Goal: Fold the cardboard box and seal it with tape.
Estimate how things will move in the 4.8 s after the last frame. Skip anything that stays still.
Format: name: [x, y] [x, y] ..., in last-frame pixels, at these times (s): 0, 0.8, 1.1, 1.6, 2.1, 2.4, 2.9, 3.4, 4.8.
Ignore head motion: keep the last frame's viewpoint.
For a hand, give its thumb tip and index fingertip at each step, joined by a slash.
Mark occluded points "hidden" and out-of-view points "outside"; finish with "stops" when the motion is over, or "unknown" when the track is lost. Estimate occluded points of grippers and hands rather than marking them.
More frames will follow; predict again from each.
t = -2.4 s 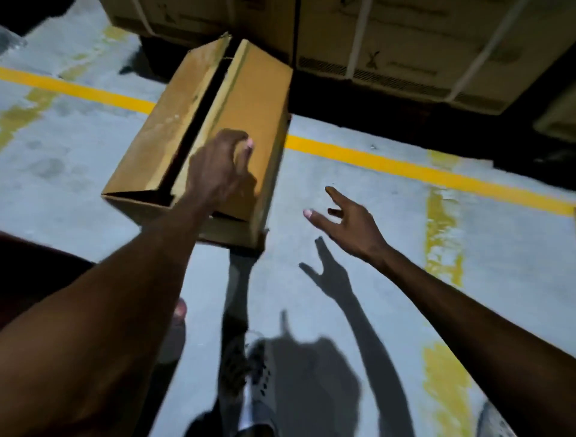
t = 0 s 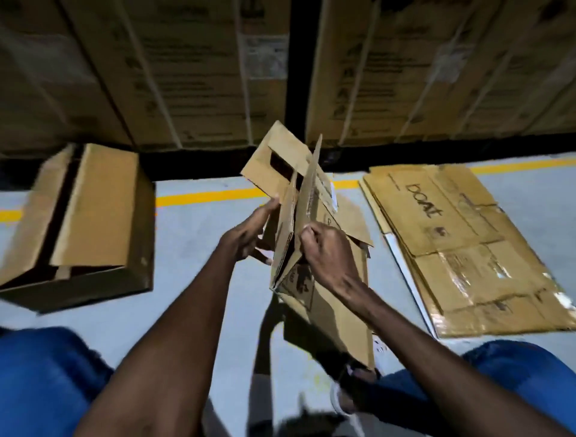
light brown cardboard box: [311, 243] [231, 251] [230, 232] [236, 234] [250, 231] [267, 232] [296, 239] [264, 256] [270, 255]
left hand: [284, 197]/[287, 219] [167, 261]/[178, 264] [128, 258]/[153, 236] [112, 231]/[114, 215] [140, 243]/[140, 231] [185, 214]/[120, 196] [207, 181]/[199, 184] [162, 248]/[151, 255] [168, 196]/[168, 191]
right hand: [307, 228]/[308, 249] [261, 259]/[261, 257] [282, 249]/[287, 244] [305, 266]/[372, 237] [298, 240]/[314, 226] [348, 231]/[344, 221] [375, 242]/[370, 222] [351, 211]/[358, 192] [293, 228]/[309, 184]

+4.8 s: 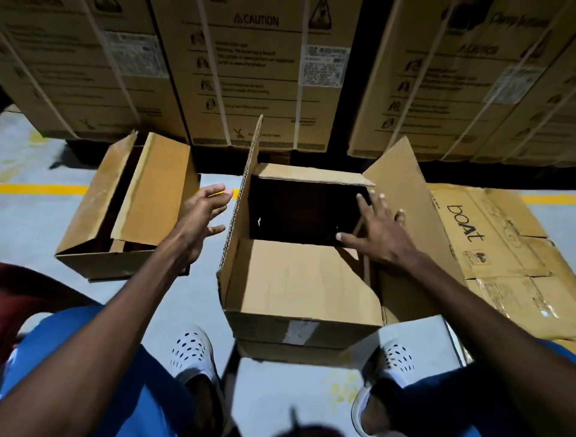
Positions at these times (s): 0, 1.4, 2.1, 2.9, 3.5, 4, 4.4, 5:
light brown cardboard box: [311, 257] [302, 260] [307, 262] [311, 269] stops
blue-handled scissors: hidden hidden hidden outside outside outside [138, 172] [336, 191]
roll of clear tape: hidden hidden hidden outside outside outside [54, 278] [297, 254]
left hand: [232, 188]/[230, 184] [292, 271]/[287, 232] [297, 267]/[290, 240] outside outside outside [26, 220]/[51, 240] [309, 209]/[315, 218]
right hand: [339, 233]/[359, 192] [333, 220]/[338, 214] [310, 242]/[322, 227] outside outside outside [80, 241]/[104, 212] [307, 227]/[322, 210]

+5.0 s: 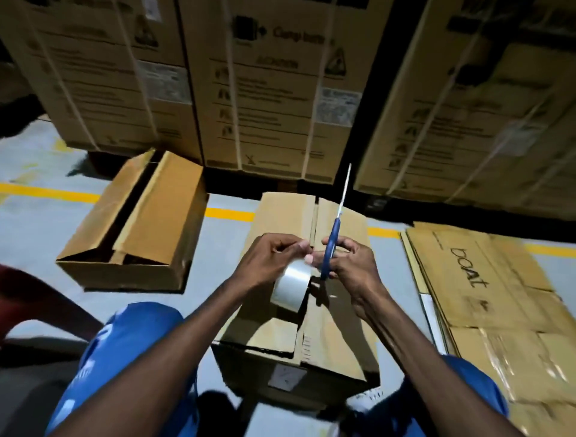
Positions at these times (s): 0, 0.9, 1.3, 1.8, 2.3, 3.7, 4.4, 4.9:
blue-handled scissors: [337, 225] [333, 181] [342, 177] [343, 166] [331, 170] [325, 176] [318, 189] [307, 183]
roll of clear tape: [292, 286] [300, 228] [313, 219] [317, 216] [311, 217] [314, 222] [315, 244] [310, 249]
left hand: [308, 241]/[312, 251] [310, 217]/[308, 225] [320, 213]/[318, 219] [327, 205]/[324, 218] [322, 207]/[320, 218] [326, 212]/[322, 222] [329, 234]/[323, 246] [327, 236]/[320, 254]
right hand: [304, 259]/[320, 243] [305, 210]/[323, 196] [318, 204]/[332, 193] [317, 190]/[332, 179] [314, 194]/[328, 182] [326, 204]/[326, 189] [314, 213]/[318, 201] [311, 203]/[313, 189]

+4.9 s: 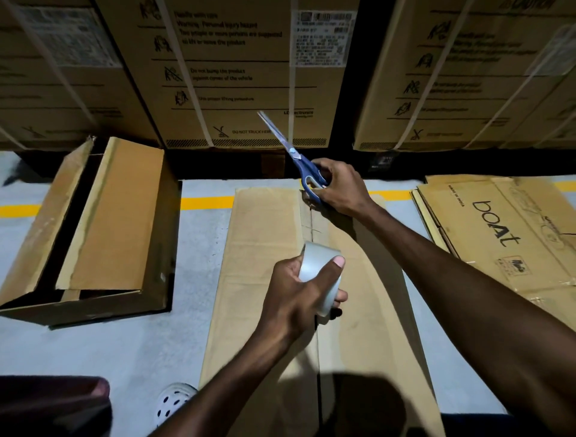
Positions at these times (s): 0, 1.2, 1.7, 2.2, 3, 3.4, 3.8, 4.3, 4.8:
light brown cardboard box: [320, 329] [320, 329] [320, 329] [320, 329] [305, 313] [296, 290] [299, 301] [292, 313] [284, 273]
blue-handled scissors: [299, 160] [289, 212] [290, 227] [289, 250] [288, 274] [285, 238] [283, 260] [274, 307] [270, 321]
roll of clear tape: [320, 277] [315, 322] [320, 374] [319, 415] outside outside outside outside outside
left hand: [344, 257]/[336, 277] [346, 294]/[337, 311] [347, 344]/[340, 363] [350, 383]/[338, 401] [362, 430]/[343, 430] [347, 420]/[341, 424] outside outside outside
right hand: [308, 188]/[308, 167] [295, 250]/[305, 219] [297, 259]/[309, 234] [299, 279]/[307, 252] [300, 312]/[309, 280] [293, 272]/[305, 240] [301, 287]/[311, 263] [281, 367]/[298, 300] [292, 354]/[299, 312]

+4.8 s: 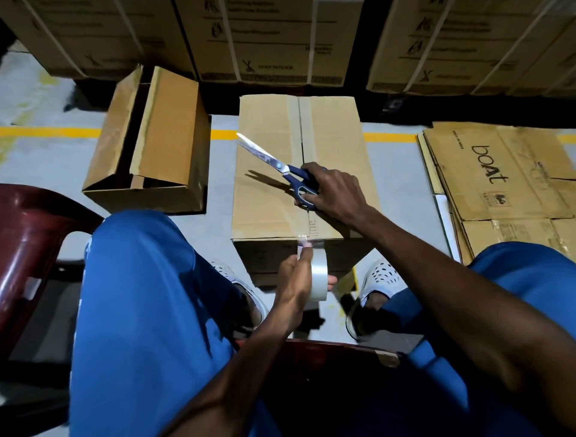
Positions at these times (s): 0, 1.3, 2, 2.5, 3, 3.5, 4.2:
blue-handled scissors: [287, 173] [293, 158] [296, 157] [356, 227] [327, 216] [327, 217] [287, 163]
roll of clear tape: [314, 273] [298, 223] [300, 239] [289, 240] [291, 241] [286, 249] [276, 258]
left hand: [307, 242]/[316, 257] [298, 202]/[281, 200] [298, 214]/[301, 217] [291, 211]/[293, 218] [294, 213]/[295, 221] [292, 222]/[293, 229] [280, 232]/[281, 242]
right hand: [300, 194]/[307, 171] [306, 182]/[311, 161] [311, 180]/[309, 160] [362, 237]/[370, 241] [329, 224]/[347, 235] [332, 232]/[336, 232] [299, 182]/[303, 164]

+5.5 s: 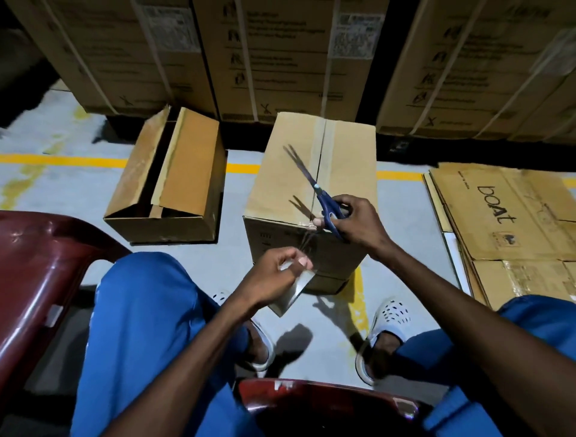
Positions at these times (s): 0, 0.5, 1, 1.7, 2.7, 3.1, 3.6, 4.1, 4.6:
blue-handled scissors: [320, 193] [332, 237] [341, 226] [386, 221] [421, 239] [417, 243] [407, 243] [414, 228] [417, 211]
roll of clear tape: [291, 287] [295, 289] [291, 281] [254, 257] [220, 204] [227, 206] [230, 210] [232, 212] [247, 219]
left hand: [303, 258]/[310, 268] [311, 262]/[315, 272] [315, 262]/[289, 236] [277, 251]/[263, 257] [250, 214]/[237, 194] [254, 216]/[247, 193] [261, 218]/[250, 198] [262, 217]/[250, 197] [278, 224]/[261, 207]
right hand: [321, 221]/[325, 207] [311, 272]/[326, 254] [315, 258]/[330, 244] [368, 232]/[374, 222] [382, 241]/[402, 242] [379, 247]/[398, 247] [377, 245]/[390, 246] [382, 235]/[398, 238] [395, 223]/[407, 221]

